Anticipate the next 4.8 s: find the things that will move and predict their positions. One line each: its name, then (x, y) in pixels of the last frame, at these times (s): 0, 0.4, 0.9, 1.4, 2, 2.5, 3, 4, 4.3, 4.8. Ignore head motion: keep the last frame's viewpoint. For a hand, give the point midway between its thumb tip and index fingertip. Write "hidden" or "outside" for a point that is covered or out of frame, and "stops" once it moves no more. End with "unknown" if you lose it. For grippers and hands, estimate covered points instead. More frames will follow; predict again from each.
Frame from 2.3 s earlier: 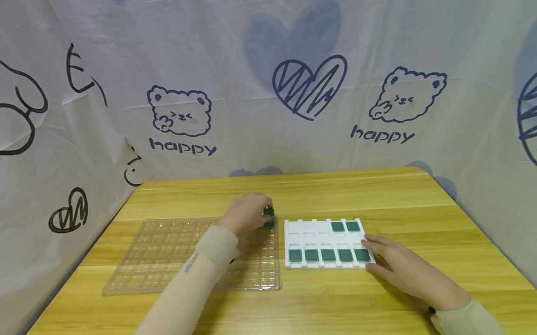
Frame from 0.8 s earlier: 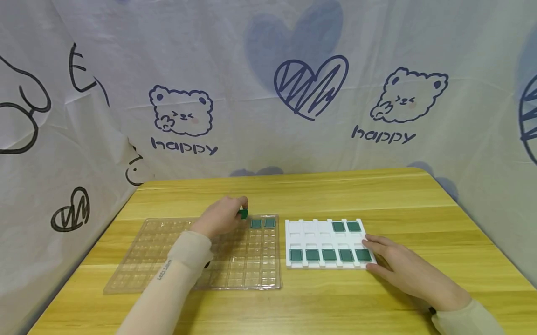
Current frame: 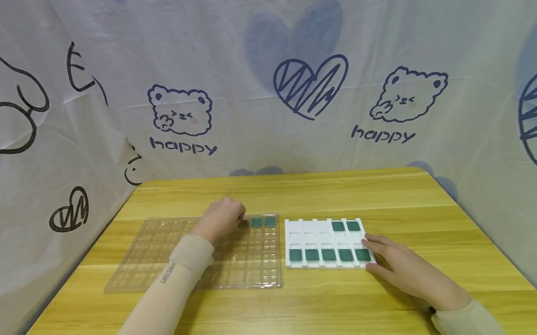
left hand: (237, 217) (242, 224) (244, 223) (243, 221) (241, 221) (243, 219) (257, 213) (283, 209) (290, 209) (303, 209)

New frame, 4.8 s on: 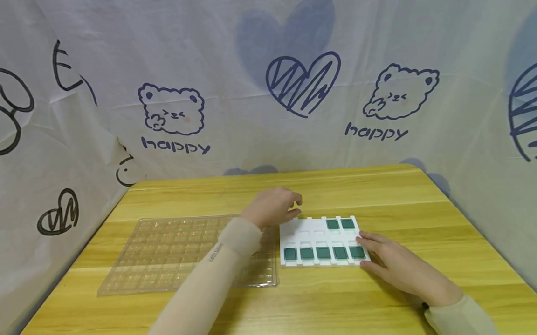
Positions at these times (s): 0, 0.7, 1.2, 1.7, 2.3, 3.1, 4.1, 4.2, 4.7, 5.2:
small green square chip: (332, 223) (332, 223) (332, 223) (333, 223) (334, 224) (335, 223) (324, 218) (322, 218) (308, 216) (293, 214)
left hand: (297, 208) (316, 211) (327, 220) (327, 223) (327, 223) (329, 222) (318, 219) (316, 219) (302, 217) (289, 215)

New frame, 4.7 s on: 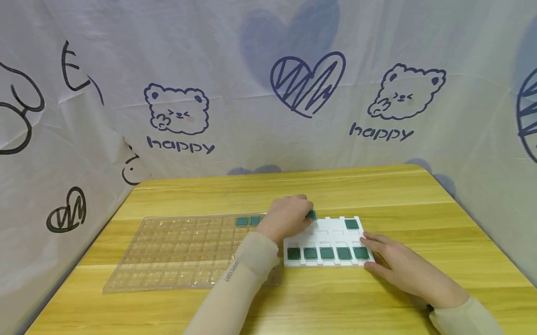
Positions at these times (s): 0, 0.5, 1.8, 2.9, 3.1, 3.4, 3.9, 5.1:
small green square chip: (311, 216) (297, 214) (269, 220) (268, 227) stops
left hand: (305, 218) (293, 215) (269, 223) (266, 231) (265, 231) (265, 231) (265, 230) (268, 227)

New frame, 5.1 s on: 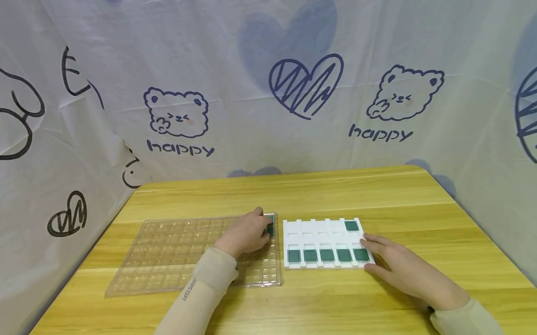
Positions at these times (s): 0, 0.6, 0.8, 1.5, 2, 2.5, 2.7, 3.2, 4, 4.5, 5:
small green square chip: (352, 226) (352, 226) (352, 226) (352, 226) (352, 226) (352, 226) (353, 225) (354, 225) (354, 225) (354, 224) (343, 220)
left hand: (268, 229) (271, 226) (276, 220) (315, 214) (342, 218) (348, 220) (348, 221) (347, 224) (346, 224) (345, 223) (335, 219)

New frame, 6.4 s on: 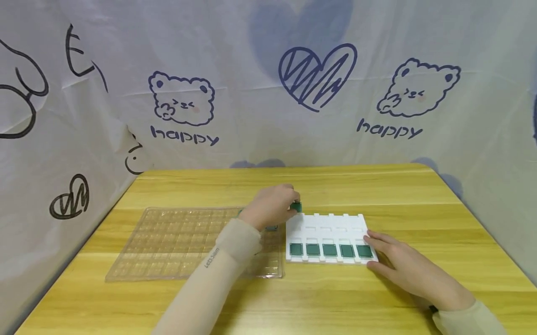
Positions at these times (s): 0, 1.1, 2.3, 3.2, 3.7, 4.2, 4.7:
small green square chip: (296, 207) (262, 216) (258, 222) stops
left hand: (294, 210) (263, 217) (259, 222) (258, 225) (260, 224) stops

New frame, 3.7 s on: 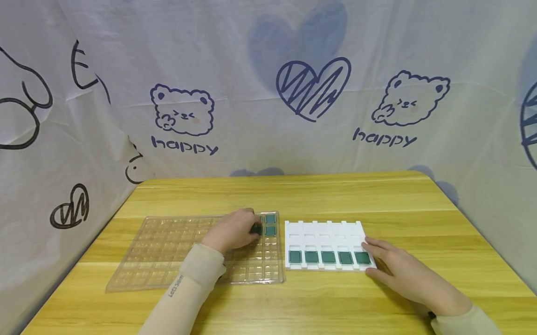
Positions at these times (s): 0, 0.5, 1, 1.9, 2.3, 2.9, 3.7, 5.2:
left hand: (258, 231) (259, 231) (261, 229) (275, 235) (281, 236) (289, 246) (295, 253) (293, 255)

